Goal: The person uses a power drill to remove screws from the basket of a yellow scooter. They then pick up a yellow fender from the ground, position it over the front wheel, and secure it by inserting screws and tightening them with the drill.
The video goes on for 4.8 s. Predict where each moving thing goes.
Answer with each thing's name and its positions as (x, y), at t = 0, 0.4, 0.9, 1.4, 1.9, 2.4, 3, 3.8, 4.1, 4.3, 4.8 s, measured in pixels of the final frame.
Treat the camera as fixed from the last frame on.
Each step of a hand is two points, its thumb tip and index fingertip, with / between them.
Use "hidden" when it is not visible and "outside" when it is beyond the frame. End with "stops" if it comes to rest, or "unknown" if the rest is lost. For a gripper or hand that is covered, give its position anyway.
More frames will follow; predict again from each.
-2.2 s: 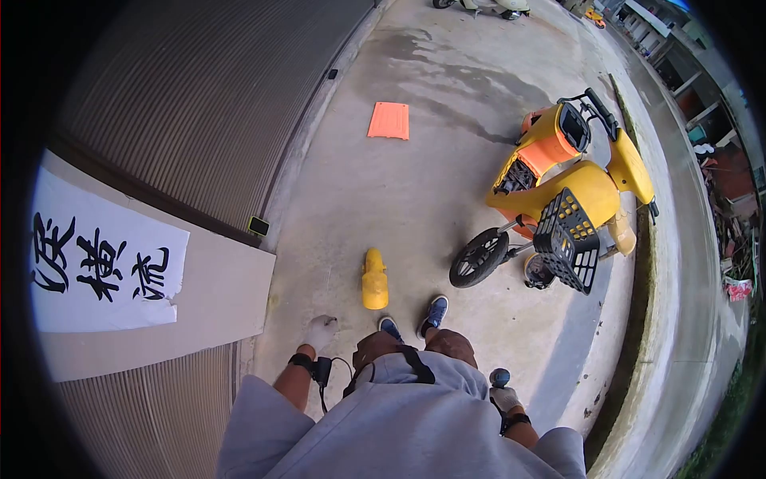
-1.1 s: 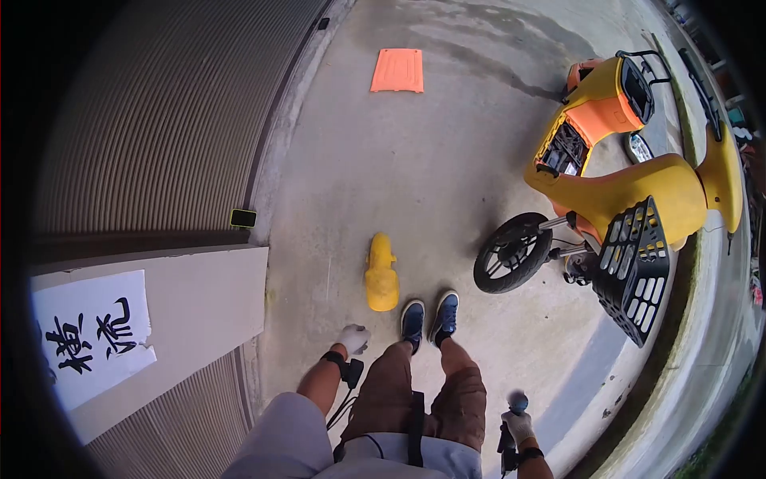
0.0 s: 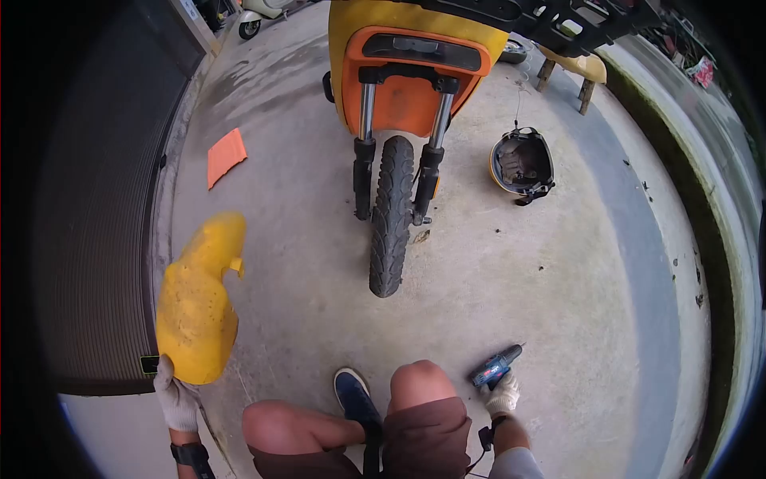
yellow plastic fender: (199, 299) (360, 230) (383, 161) (381, 145) (374, 149) (402, 149) (421, 162) (425, 171) (417, 168) (415, 168) (413, 150)
left hand: (163, 359)/(173, 337) (289, 298)/(315, 268) (348, 183)/(365, 169) (340, 159)/(361, 148) (307, 162)/(336, 145) (371, 174)/(381, 157) (391, 192)/(408, 184) (407, 208)/(415, 198) (395, 192)/(402, 182) (398, 192)/(403, 182) (397, 152)/(400, 145)
right hand: (482, 387)/(512, 368) (485, 386)/(510, 368) (484, 390)/(512, 368) (481, 392)/(509, 370) (519, 337)/(534, 325) (524, 168)/(523, 166) (434, 105)/(418, 120) (424, 106)/(421, 123) (417, 96)/(431, 109) (403, 122)/(443, 109) (414, 101)/(443, 103)

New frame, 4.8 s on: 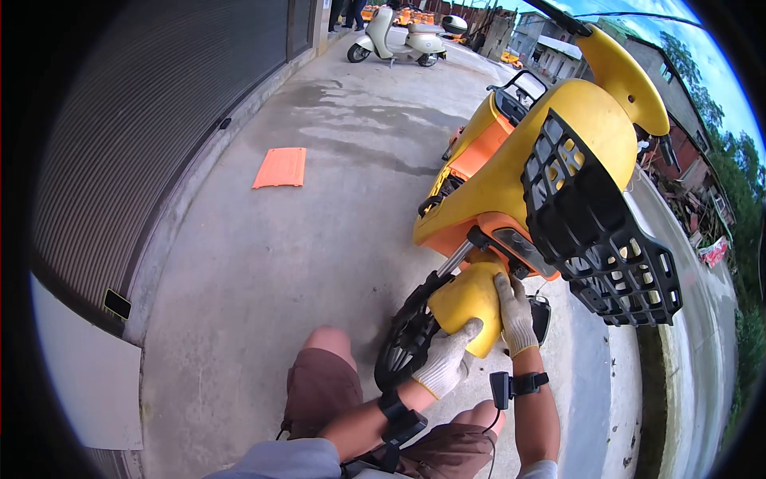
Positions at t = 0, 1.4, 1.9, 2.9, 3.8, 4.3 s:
yellow plastic fender: (469, 303) (460, 314) (452, 316) (421, 289) (417, 292) (408, 286)
left hand: (477, 324)/(475, 310) (440, 331)/(452, 323) (430, 334)/(438, 328) (384, 288)/(394, 292) (380, 282)/(382, 289) (380, 281)/(379, 286)
right hand: (498, 279)/(508, 279) (490, 318)/(500, 322) (453, 363)/(448, 355) (331, 345)/(344, 328) (516, 384)/(506, 386) (479, 314)/(470, 309)

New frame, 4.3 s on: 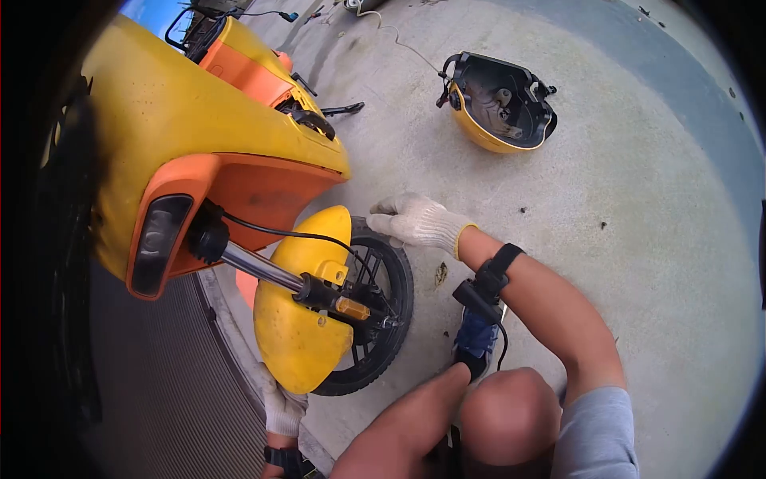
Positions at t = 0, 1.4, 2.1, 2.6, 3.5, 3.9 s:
yellow plastic fender: (304, 302) (300, 285) (293, 291) (298, 289) (286, 302) (282, 314)
left hand: (258, 364)/(279, 348) (299, 387)/(296, 358) (293, 383)/(290, 363) (293, 387)/(297, 362) (298, 396)/(299, 381) (425, 388)/(427, 378)
right hand: (377, 225)/(380, 220) (342, 217)/(338, 214) (394, 196)/(396, 202) (527, 110)/(531, 106) (502, 111)/(498, 106) (498, 115)/(500, 108)

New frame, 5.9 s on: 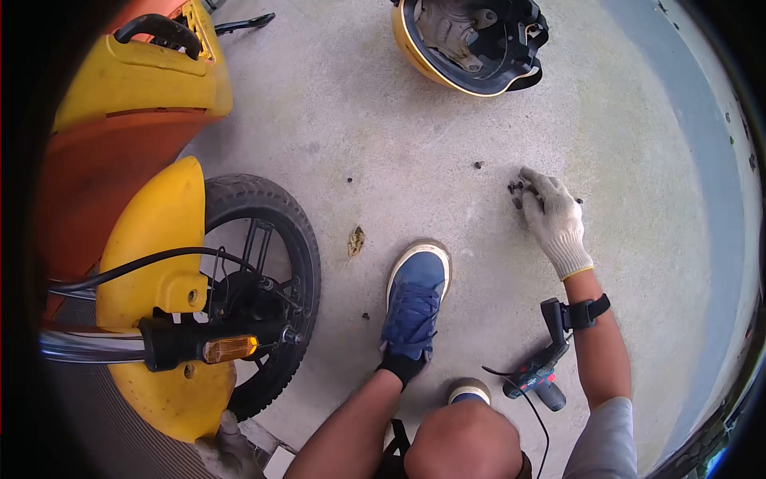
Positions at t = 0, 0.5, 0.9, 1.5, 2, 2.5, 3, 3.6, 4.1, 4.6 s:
yellow plastic fender: (158, 302) (167, 302) (166, 299) (168, 301) (163, 316) (159, 326) (169, 310) (166, 312) (167, 310) (179, 302)
small black screw: (519, 187) (383, 236) (208, 309) (199, 296) (195, 293) (194, 295) stops
left hand: (225, 445)/(227, 379) (206, 444)/(187, 407) (205, 442)/(186, 406) (197, 448)/(187, 399) (208, 425)/(221, 374) (211, 414)/(210, 369) (223, 413)/(212, 383) (216, 419)/(208, 376) (226, 410)/(212, 374) (224, 416)/(220, 394)
right hand: (536, 197)/(531, 179) (473, 211)/(480, 193) (219, 328)/(219, 310) (216, 311)/(213, 306) (227, 306)/(191, 293) (225, 300)/(190, 291) (216, 310)/(203, 301) (210, 314)/(204, 304) (210, 316)/(199, 302) (205, 307)/(193, 293)

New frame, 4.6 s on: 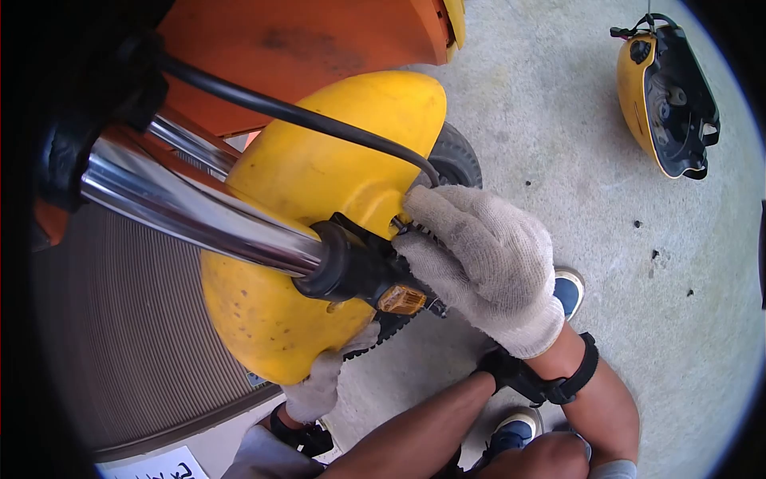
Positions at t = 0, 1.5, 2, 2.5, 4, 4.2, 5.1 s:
blue cordless power drill: hidden hidden hidden hidden (606, 423) (657, 393) (541, 346)
left hand: (310, 354)/(315, 329) (316, 357)/(300, 320) (327, 358)/(317, 308) (331, 356)/(316, 303) (321, 347)/(296, 310) (329, 350)/(314, 310) (332, 357)/(321, 313)
right hand: (422, 242)/(425, 221) (422, 244)/(427, 230) (418, 251)/(408, 227) (418, 235)/(426, 216) (590, 444)/(615, 421) (619, 408)/(626, 386) (524, 359)/(518, 324)

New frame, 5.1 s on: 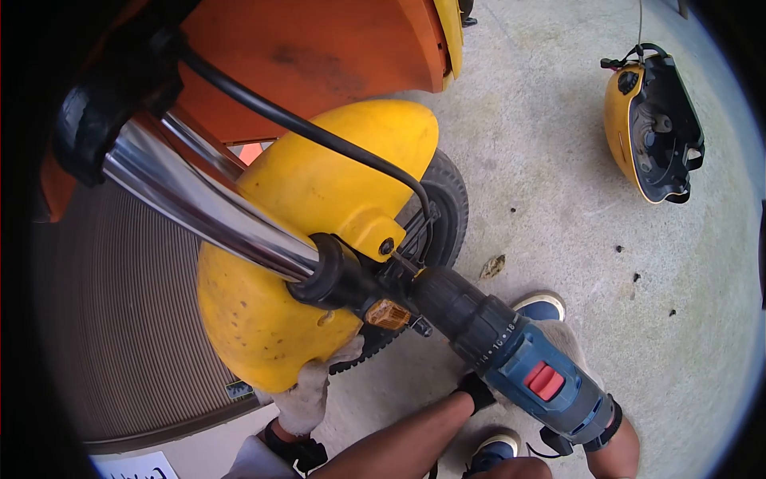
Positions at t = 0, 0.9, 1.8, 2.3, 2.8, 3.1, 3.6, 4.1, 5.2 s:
yellow plastic fender: (305, 237) (307, 236) (310, 236) (299, 233) (306, 232) (300, 247) (274, 295) (276, 287) (268, 310)
blue cordless power drill: (521, 359) (523, 345) (568, 388) (598, 385) (596, 380) (596, 380) (596, 380) (596, 380) hidden
small black screw: (673, 311) (673, 311) (673, 311) (673, 311) (680, 307) (648, 294) (555, 312) (316, 320) (317, 316)
left hand: (319, 366)/(311, 324) (288, 362)/(294, 332) (335, 378)/(349, 327) (314, 359)/(311, 337) (321, 360)/(299, 321) (321, 368)/(317, 321) (306, 377)/(303, 325) (291, 365)/(279, 310) (298, 366)/(277, 310)
right hand: (505, 373)/(499, 340) (515, 370)/(504, 331) (560, 393)/(554, 367) (594, 406)/(612, 373) (676, 305)/(681, 307) (651, 304)/(653, 290) (380, 379)/(364, 354) (344, 342)/(327, 320) (337, 328)/(321, 311)

